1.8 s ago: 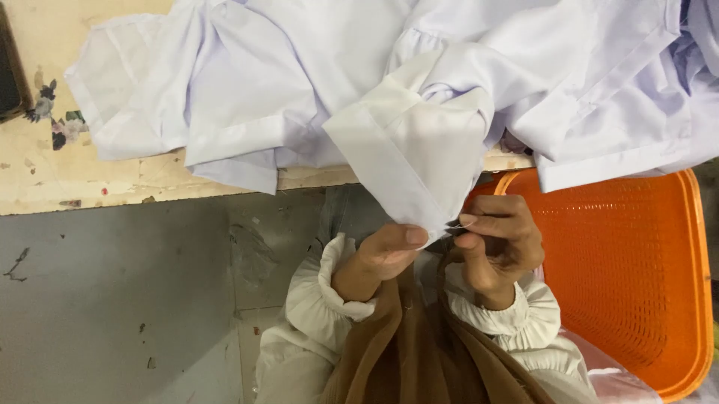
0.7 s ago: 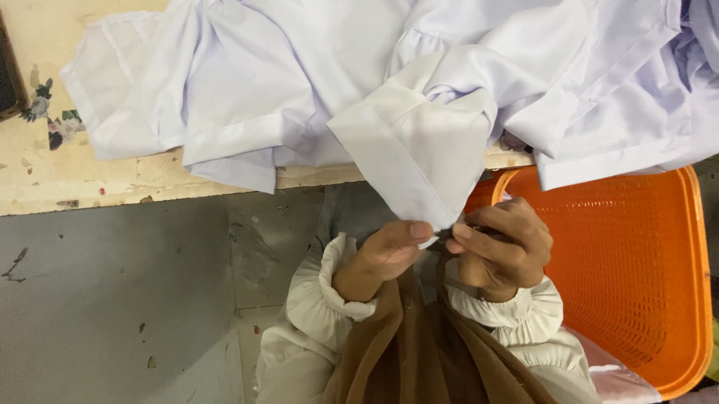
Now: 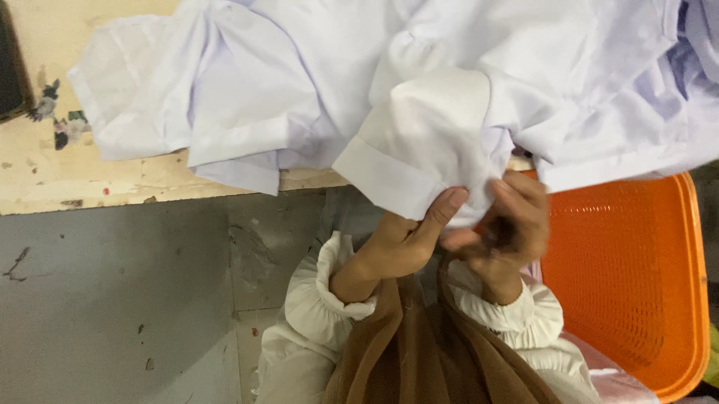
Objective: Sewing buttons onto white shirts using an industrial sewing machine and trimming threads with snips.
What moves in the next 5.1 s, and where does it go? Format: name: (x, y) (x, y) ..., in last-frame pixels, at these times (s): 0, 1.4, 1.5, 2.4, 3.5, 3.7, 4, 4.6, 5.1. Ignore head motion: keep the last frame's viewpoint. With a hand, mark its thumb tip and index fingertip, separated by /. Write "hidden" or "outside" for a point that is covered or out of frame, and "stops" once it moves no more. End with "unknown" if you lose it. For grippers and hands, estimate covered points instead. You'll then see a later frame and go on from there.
white shirt: (343, 90) (360, 96) (357, 100) (361, 99) (366, 94) (373, 95) (400, 85) (395, 78) (391, 77)
black thread snips: (492, 230) (486, 286) (519, 256) (474, 231) (474, 230) (518, 248) (628, 192) (655, 150) (596, 221)
left hand: (431, 165)/(411, 121) (451, 224)/(472, 204) (448, 231)/(480, 209) (423, 259)/(444, 218) (440, 262)/(466, 220) (472, 230)/(471, 270) (462, 84)/(467, 99) (365, 165)/(409, 147) (451, 195)/(451, 164)
right hand: (448, 234)/(499, 182) (467, 256)/(443, 231) (478, 244)/(466, 244) (469, 246)/(477, 221) (472, 243)/(477, 222) (463, 286)/(506, 219) (604, 194)/(573, 181) (628, 164)/(638, 193) (577, 160)/(613, 167)

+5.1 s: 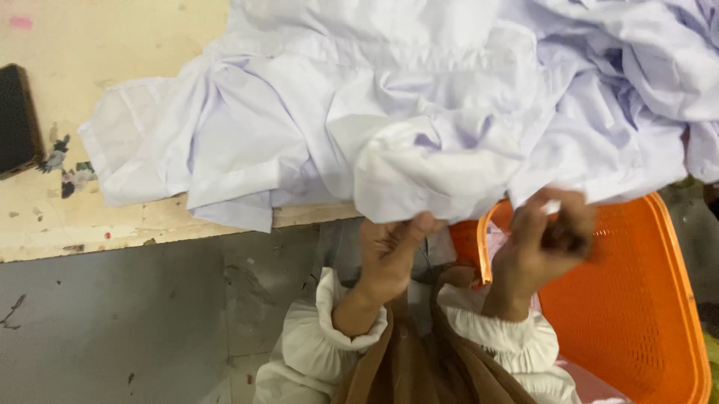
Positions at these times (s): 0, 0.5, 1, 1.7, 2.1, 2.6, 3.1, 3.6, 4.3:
white shirt: (365, 118) (369, 123) (368, 124) (382, 120) (373, 123) (375, 124) (371, 123) (359, 97) (321, 48)
black thread snips: (562, 236) (497, 222) (573, 202) (518, 234) (563, 269) (518, 227) (506, 226) (461, 191) (493, 66)
left hand: (427, 218)/(424, 190) (406, 222)/(423, 190) (373, 214)/(387, 200) (438, 234)/(412, 204) (412, 216)/(404, 182) (404, 214)/(398, 183) (405, 216)/(396, 184) (398, 181)/(394, 145) (306, 127)/(330, 88)
right hand: (538, 182)/(569, 186) (496, 213)/(479, 221) (547, 187)/(535, 184) (471, 229)/(495, 190) (516, 248)/(510, 251) (511, 235)/(524, 215) (504, 231)/(512, 218) (427, 167)/(442, 154) (464, 61)/(449, 60)

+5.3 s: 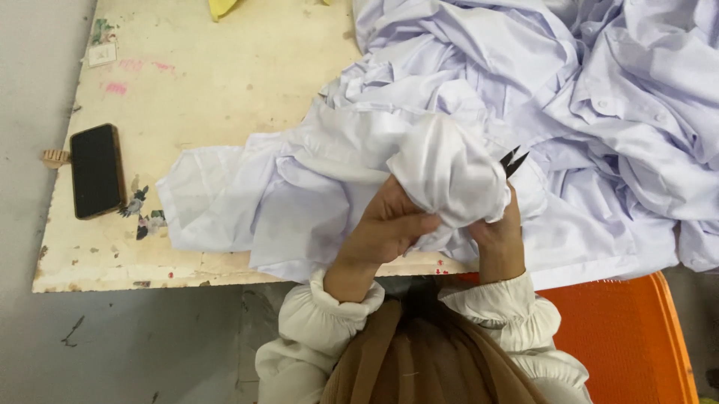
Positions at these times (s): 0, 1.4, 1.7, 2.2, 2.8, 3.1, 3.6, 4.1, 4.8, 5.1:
white shirt: (376, 174) (389, 172) (388, 172) (393, 181) (386, 176) (394, 167) (387, 172) (388, 171) (384, 165) (408, 165)
black thread snips: (509, 166) (492, 221) (485, 216) (648, 226) (540, 222) (589, 214) (607, 229) (685, 236) (510, 187) (632, 175)
left hand: (436, 223)/(443, 161) (402, 231)/(440, 165) (404, 239)/(439, 166) (448, 216)/(413, 243) (427, 221)/(435, 216) (437, 213)/(409, 207) (459, 210)/(453, 222) (461, 208)/(434, 227) (439, 206)/(436, 198) (457, 223)/(463, 203)
right hand: (523, 149)/(510, 160) (471, 226)/(491, 218) (472, 217)/(486, 214) (607, 218)/(641, 170) (481, 247)/(488, 225) (518, 205)/(528, 209) (564, 175)/(570, 175) (640, 242)/(619, 256) (499, 206)/(479, 176) (589, 172)/(575, 169)

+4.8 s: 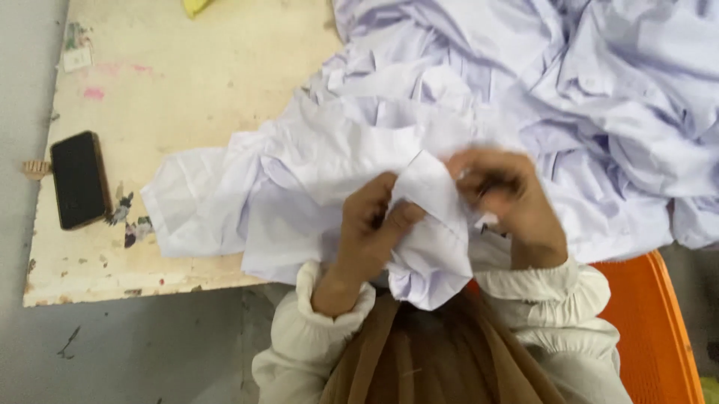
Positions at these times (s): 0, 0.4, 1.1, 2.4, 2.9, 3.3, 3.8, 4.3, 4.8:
white shirt: (359, 168) (386, 165) (435, 168) (398, 112) (399, 123) (398, 110) (403, 115) (411, 128) (404, 126)
black thread snips: (489, 183) (608, 168) (677, 55) outside (485, 90) (533, 65) (504, 87) (503, 84) (507, 91)
left hand: (417, 207)/(415, 199) (440, 222)/(447, 200) (352, 42)/(333, 47) (366, 40)/(352, 24) (381, 53)/(416, 44) (419, 45)/(404, 13) (431, 60)/(414, 20) (419, 66)/(435, 57) (433, 57)/(430, 58)
right hand: (478, 204)/(458, 173) (564, 165)/(551, 163) (602, 74)/(645, 63) outside (431, 54)/(449, 57) (473, 28)/(487, 29) (442, 74)/(448, 62) stops

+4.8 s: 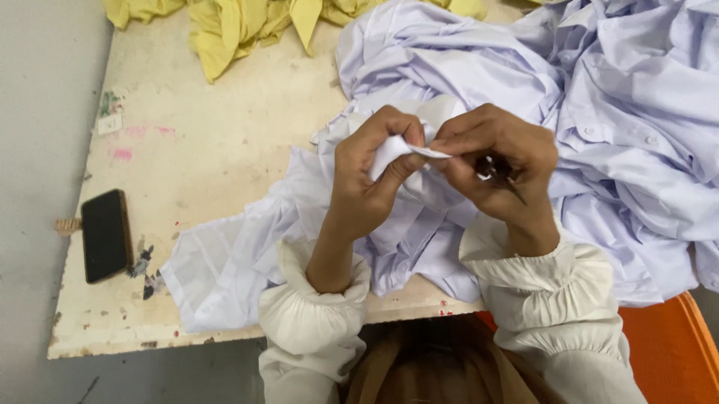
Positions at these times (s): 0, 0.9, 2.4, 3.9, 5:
white shirt: (399, 208) (406, 207) (410, 192) (363, 204) (353, 225)
black thread snips: (497, 174) (475, 208) (532, 108) (360, 226) (422, 271)
left hand: (422, 149)/(420, 147) (388, 160)/(402, 172) (367, 151)/(368, 72) (307, 270)/(281, 253) (334, 290)/(351, 284)
right hand: (436, 154)/(439, 147) (454, 159)/(444, 159) (499, 127)/(484, 72) (338, 246)/(321, 219) (373, 263)/(370, 248)

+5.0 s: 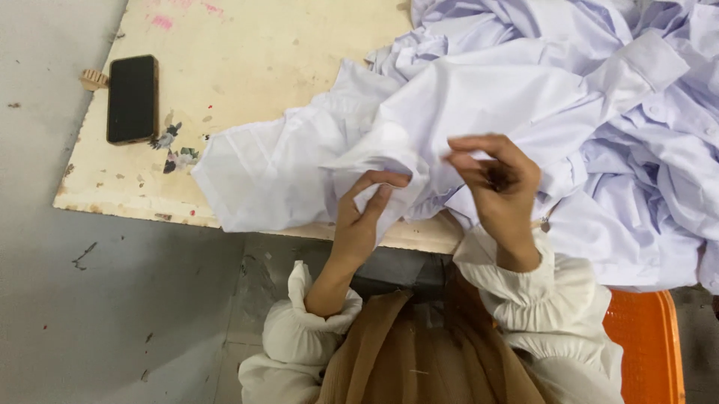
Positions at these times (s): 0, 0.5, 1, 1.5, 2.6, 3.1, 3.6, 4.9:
white shirt: (427, 123) (426, 129) (435, 128) (439, 129) (468, 122) (478, 121) (462, 124) (454, 127)
black thread snips: (494, 176) (447, 225) (452, 227) (472, 216) (474, 211) stops
left hand: (389, 186)/(404, 185) (370, 184)/(397, 187) (376, 191)/(403, 154) (438, 224)/(435, 180) (436, 214)/(428, 213) (445, 221)/(438, 217) (440, 226)/(433, 221) (437, 219)/(437, 213)
right hand: (445, 160)/(445, 145) (424, 196)/(412, 202) (422, 204)/(430, 187) (439, 192)/(436, 196) (463, 212)/(478, 194) (469, 210)/(475, 199) (474, 220)/(476, 212) (460, 222)/(468, 208)

